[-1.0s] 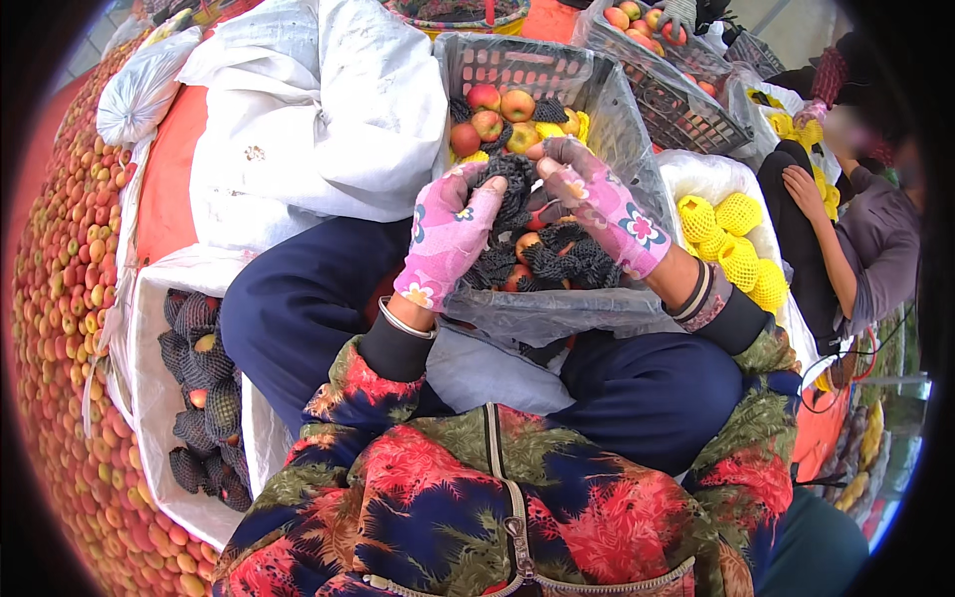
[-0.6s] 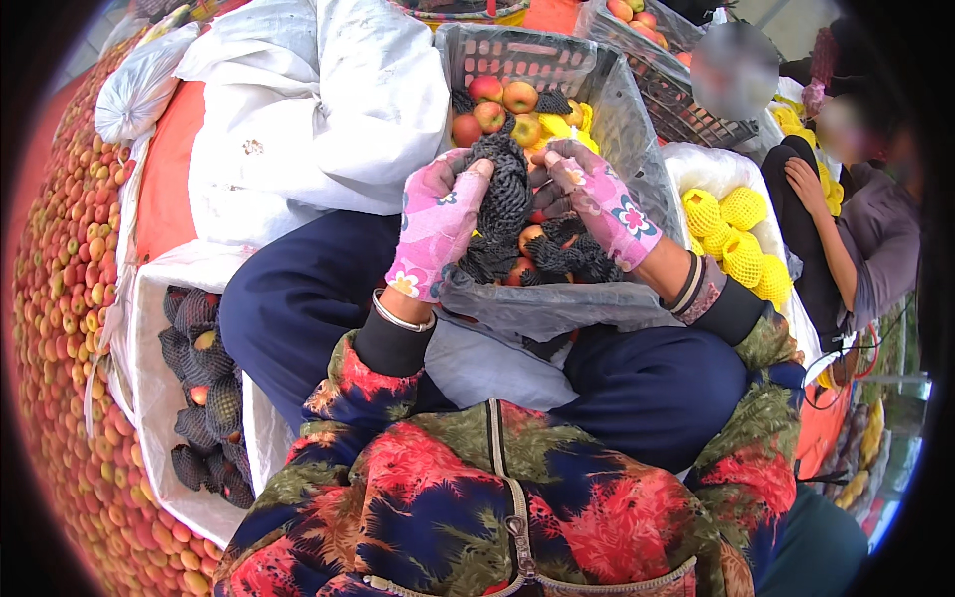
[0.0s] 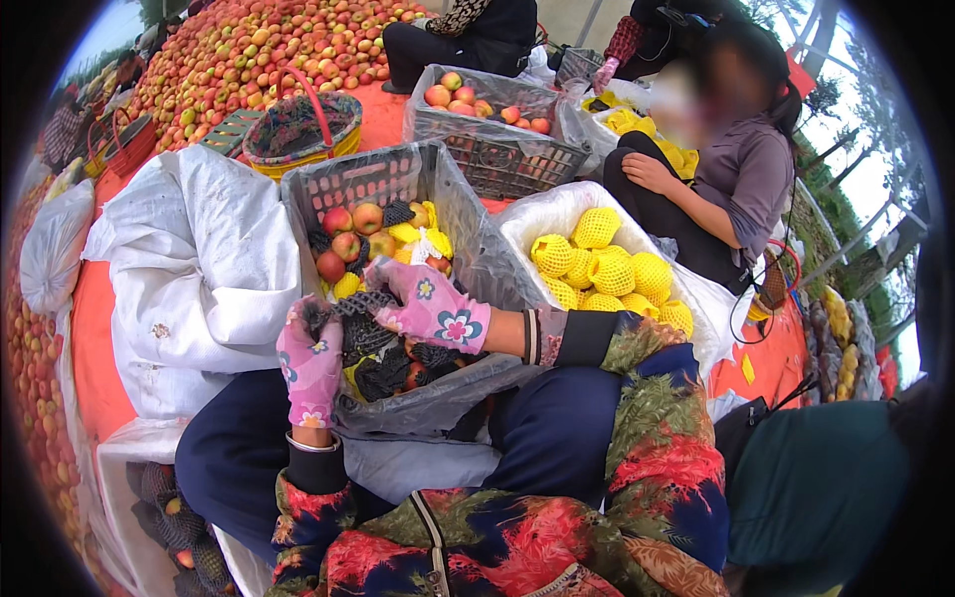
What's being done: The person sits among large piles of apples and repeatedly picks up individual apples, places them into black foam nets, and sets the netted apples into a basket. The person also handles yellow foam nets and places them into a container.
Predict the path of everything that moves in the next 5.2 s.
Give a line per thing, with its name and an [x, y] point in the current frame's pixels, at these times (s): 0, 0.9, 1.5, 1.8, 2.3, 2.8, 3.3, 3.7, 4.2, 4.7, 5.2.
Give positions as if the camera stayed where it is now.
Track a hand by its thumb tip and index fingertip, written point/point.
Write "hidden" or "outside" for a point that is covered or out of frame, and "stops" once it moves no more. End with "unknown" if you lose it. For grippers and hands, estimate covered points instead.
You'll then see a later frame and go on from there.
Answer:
black foam net: [363, 315] [271, 277] [277, 282] [275, 274] [284, 287] [340, 262] [288, 287] [287, 296] [276, 368] outside hidden
red-yellow apple: hidden [393, 315] [409, 311] [382, 267] [325, 302] [338, 310] [280, 301] [281, 292] [263, 361] outside hidden
left hand: [329, 319]/[317, 303] [260, 296]/[262, 282] [252, 298]/[255, 273] [300, 291]/[285, 258] [323, 318]/[308, 269] [292, 338]/[318, 279] [310, 316]/[251, 284] [312, 315]/[247, 292] [252, 388]/[245, 334] outside/[151, 596] [152, 567]/[136, 557]
right hand: [377, 316]/[366, 290] [380, 283]/[368, 265] [412, 331]/[398, 306] [375, 242]/[370, 256] [361, 251]/[365, 256] [373, 266]/[342, 267] [351, 282]/[342, 253] [301, 287]/[290, 287] [292, 366]/[278, 293] [351, 288]/[354, 292] [351, 241]/[348, 241]

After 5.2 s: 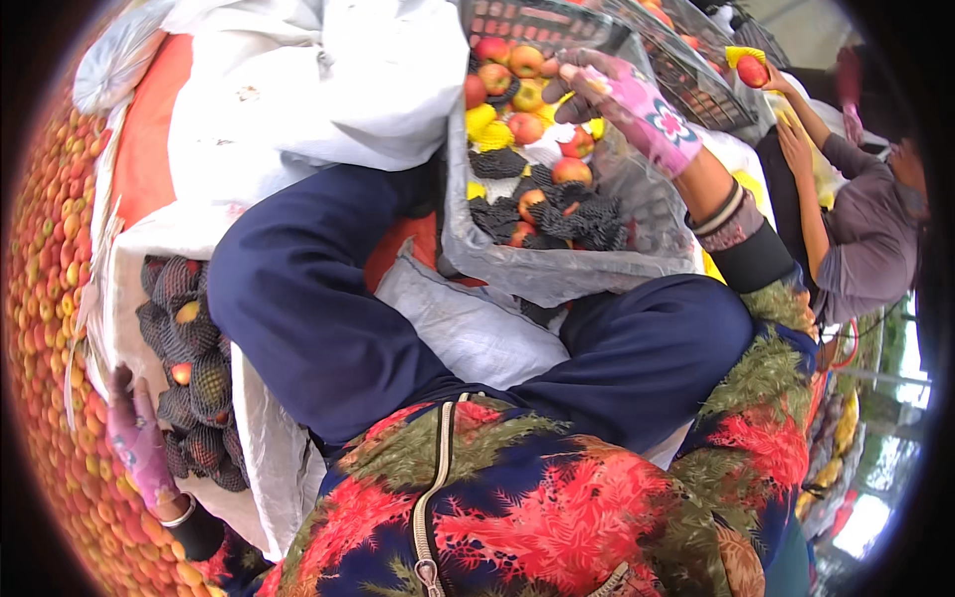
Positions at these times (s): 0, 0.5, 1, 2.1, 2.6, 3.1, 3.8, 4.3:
black foam net: [536, 185] [554, 195] [567, 147] [582, 167] [558, 130] [571, 120] [571, 143] [509, 107]
left hand: [136, 381]/[121, 366] [515, 100]/[516, 95] [547, 113]/[542, 113] [559, 149]/[557, 135] [513, 116]/[517, 112] [551, 142]/[548, 137] [571, 167]/[570, 163] [501, 102]/[501, 87]
right hand: [565, 65]/[547, 68] [581, 198]/[577, 188] [582, 130]/[574, 139] [599, 125]/[571, 111] [587, 131]/[585, 108] [584, 142]/[595, 73] [583, 151]/[580, 120] [548, 177]/[526, 122]

